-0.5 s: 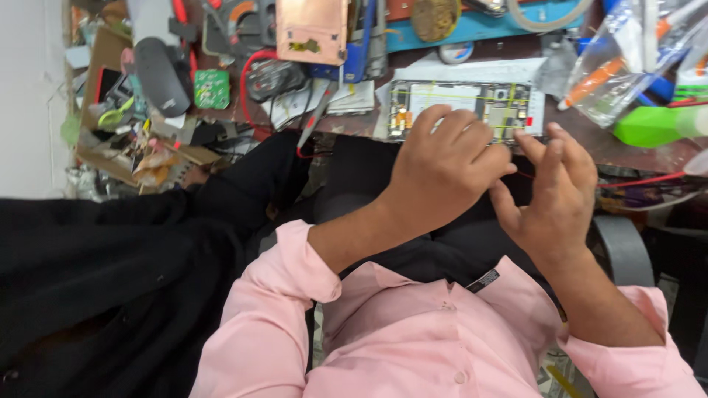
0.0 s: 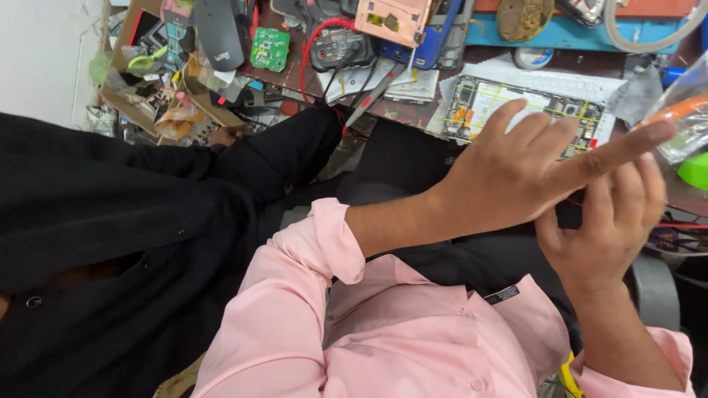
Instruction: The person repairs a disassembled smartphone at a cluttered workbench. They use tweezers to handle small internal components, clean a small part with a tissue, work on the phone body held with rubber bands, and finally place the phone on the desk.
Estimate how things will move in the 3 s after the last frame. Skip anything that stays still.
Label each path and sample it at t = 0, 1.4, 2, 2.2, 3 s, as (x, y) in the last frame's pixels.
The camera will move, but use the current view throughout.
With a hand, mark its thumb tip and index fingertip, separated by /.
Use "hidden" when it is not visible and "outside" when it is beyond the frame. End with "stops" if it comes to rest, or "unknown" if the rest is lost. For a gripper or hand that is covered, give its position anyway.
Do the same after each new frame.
left hand: (568, 148)/(644, 130) (581, 179)/(620, 81) (578, 161)/(615, 77) (593, 154)/(626, 69) (617, 140)/(660, 59)
right hand: (550, 190)/(594, 166) (553, 191)/(606, 161) (582, 191)/(643, 148) (596, 186)/(661, 139) (691, 164)/outside

